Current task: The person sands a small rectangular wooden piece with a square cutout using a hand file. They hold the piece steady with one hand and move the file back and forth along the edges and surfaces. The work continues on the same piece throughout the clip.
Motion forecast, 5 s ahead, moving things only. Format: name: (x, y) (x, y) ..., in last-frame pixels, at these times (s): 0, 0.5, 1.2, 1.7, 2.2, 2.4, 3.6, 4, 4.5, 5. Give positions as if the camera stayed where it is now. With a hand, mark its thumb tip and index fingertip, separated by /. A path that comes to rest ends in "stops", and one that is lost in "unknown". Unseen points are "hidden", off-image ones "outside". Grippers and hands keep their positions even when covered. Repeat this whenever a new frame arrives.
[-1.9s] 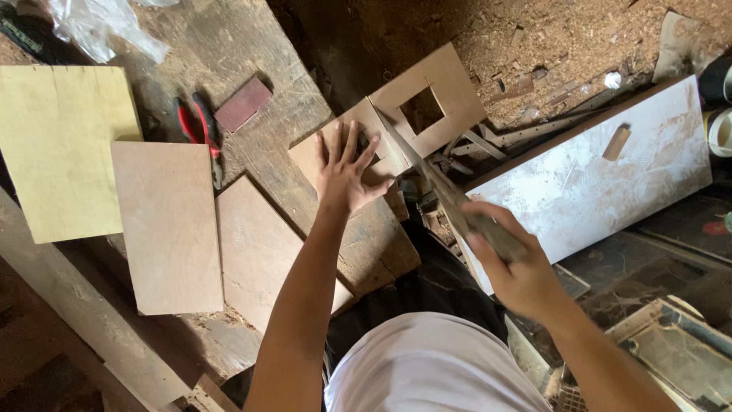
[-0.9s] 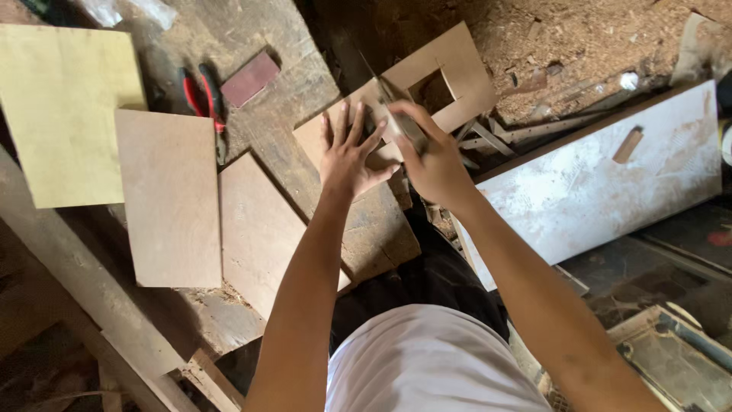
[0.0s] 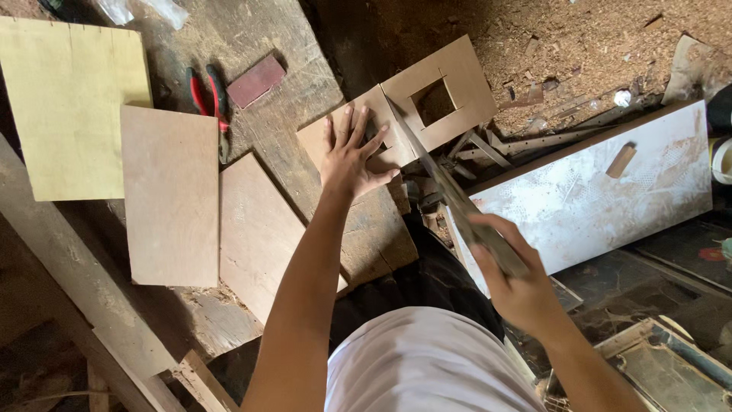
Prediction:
hand saw with wooden handle: (454, 197) (405, 117) (400, 124) (408, 128) (449, 192) (398, 110) (449, 178) (433, 165) (398, 111) (425, 157)
right hand: (473, 252)/(469, 220) (423, 164)/(421, 142) (407, 163)/(404, 141) (415, 163)/(410, 142) (467, 241)/(463, 212) (406, 146)/(401, 122) (464, 219)/(460, 188) (442, 206)/(438, 172) (406, 146)/(402, 124) (435, 186)/(429, 156)

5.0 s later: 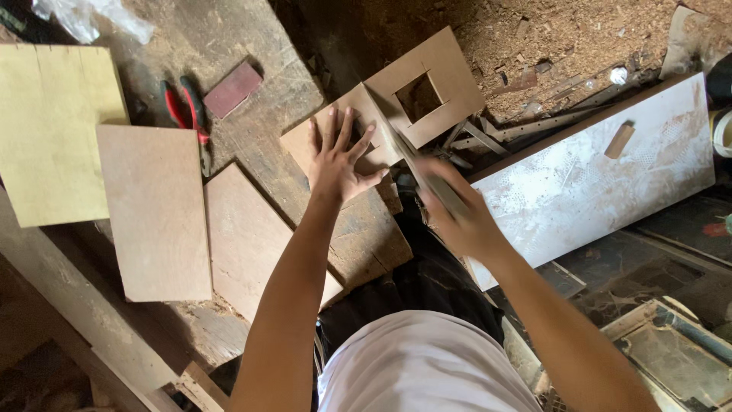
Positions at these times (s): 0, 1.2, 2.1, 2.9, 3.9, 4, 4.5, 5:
hand saw with wooden handle: (412, 158) (458, 208) (407, 145) (417, 179) (405, 173) (402, 174) (396, 162) (409, 158)
plywood piece with square cutouts: (384, 116) (388, 113) (384, 111) (392, 138) (384, 129) stops
left hand: (390, 177)/(376, 126) (392, 176)/(379, 123) (392, 172)/(376, 121) (390, 193)/(371, 141) (383, 187)/(359, 127) (378, 187)/(357, 129) (381, 192)/(379, 142) (379, 192)/(378, 143)
right hand: (424, 187)/(416, 157) (484, 264)/(479, 235) (416, 183)/(407, 158) (427, 229)/(425, 196) (418, 220)/(424, 183) (415, 221)/(420, 184) (405, 207)/(410, 167) (426, 210)/(427, 175)

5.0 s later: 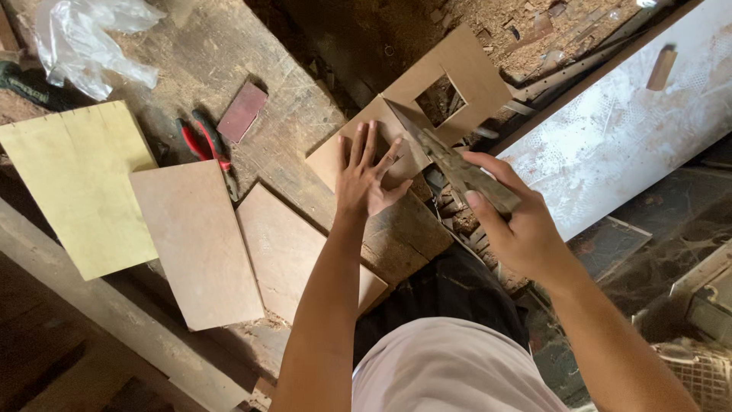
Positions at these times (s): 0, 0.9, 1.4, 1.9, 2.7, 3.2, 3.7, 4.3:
hand saw with wooden handle: (440, 151) (465, 189) (439, 164) (398, 122) (449, 180) (409, 126) (427, 153) (457, 167)
right hand: (468, 201)/(462, 164) (489, 243)/(486, 196) (463, 206)/(454, 173) (422, 161)/(416, 128) (472, 226)/(465, 190) (431, 162)/(427, 130) (441, 192)/(437, 167) (490, 214)/(483, 185)

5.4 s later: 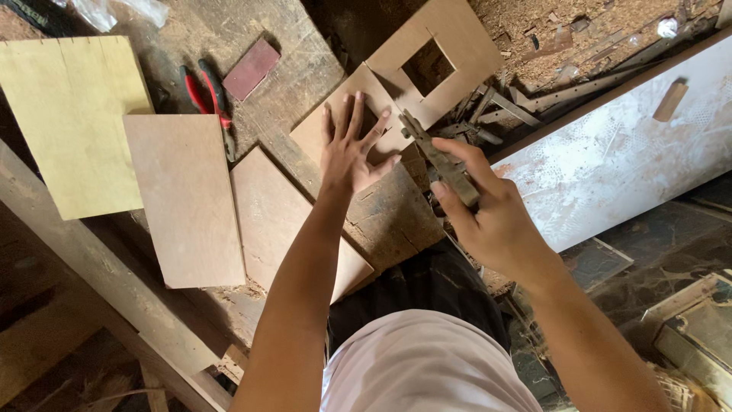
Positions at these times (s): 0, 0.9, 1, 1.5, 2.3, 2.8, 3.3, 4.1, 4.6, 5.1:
hand saw with wooden handle: (421, 137) (433, 152) (433, 158) (430, 141) (446, 164) (403, 106) (410, 106) (401, 94) (424, 123) (481, 202)
right hand: (436, 186)/(437, 145) (444, 201)/(445, 156) (443, 204)/(447, 158) (442, 184)/(444, 140) (463, 212)/(462, 178) (416, 136)/(414, 102) (427, 140)/(426, 115) (421, 131)/(419, 104) (441, 160)/(438, 135) (498, 256)/(501, 219)

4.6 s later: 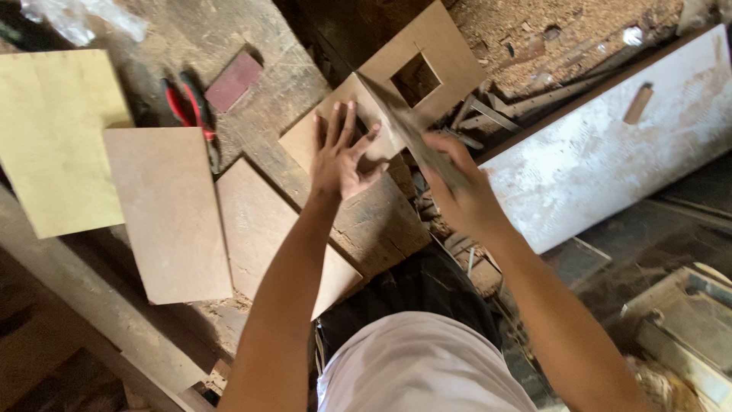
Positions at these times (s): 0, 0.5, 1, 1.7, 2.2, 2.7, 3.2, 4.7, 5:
hand saw with wooden handle: (412, 137) (468, 212) (441, 179) (451, 190) (388, 112) (398, 132) (452, 211) (422, 150) (417, 147)
plywood piece with square cutouts: (382, 103) (385, 103) (386, 102) (387, 103) (387, 103) (383, 104) (387, 104) (397, 130) (399, 129)
left hand: (389, 168)/(381, 127) (390, 167)/(383, 125) (389, 165)/(381, 125) (389, 165)/(383, 123) (389, 166)/(383, 129) (388, 168)/(381, 129) (390, 166)/(383, 123) (403, 188)/(382, 132) (401, 188)/(383, 134)
right hand: (429, 172)/(425, 149) (486, 264)/(488, 229) (454, 213)/(451, 181) (465, 233)/(463, 199) (402, 151)/(401, 118) (407, 165)/(402, 136) (462, 254)/(465, 213) (445, 182)/(439, 148) (437, 186)/(431, 159)

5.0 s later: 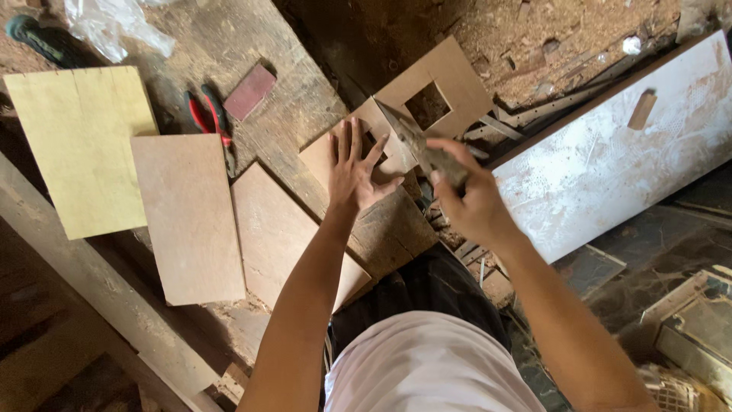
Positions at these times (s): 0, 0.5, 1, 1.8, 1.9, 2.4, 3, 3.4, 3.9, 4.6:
hand saw with wooden handle: (414, 140) (426, 166) (392, 118) (433, 171) (456, 195) (424, 157) (398, 127) (414, 136) (453, 194) (440, 168)
right hand: (434, 176)/(427, 151) (439, 201)/(435, 172) (403, 144)/(399, 125) (448, 202)/(442, 178) (474, 241)/(469, 213) (443, 192)/(437, 163) (418, 164)/(414, 144) (430, 157)/(426, 135) (466, 236)/(464, 207) (461, 207)/(455, 183)

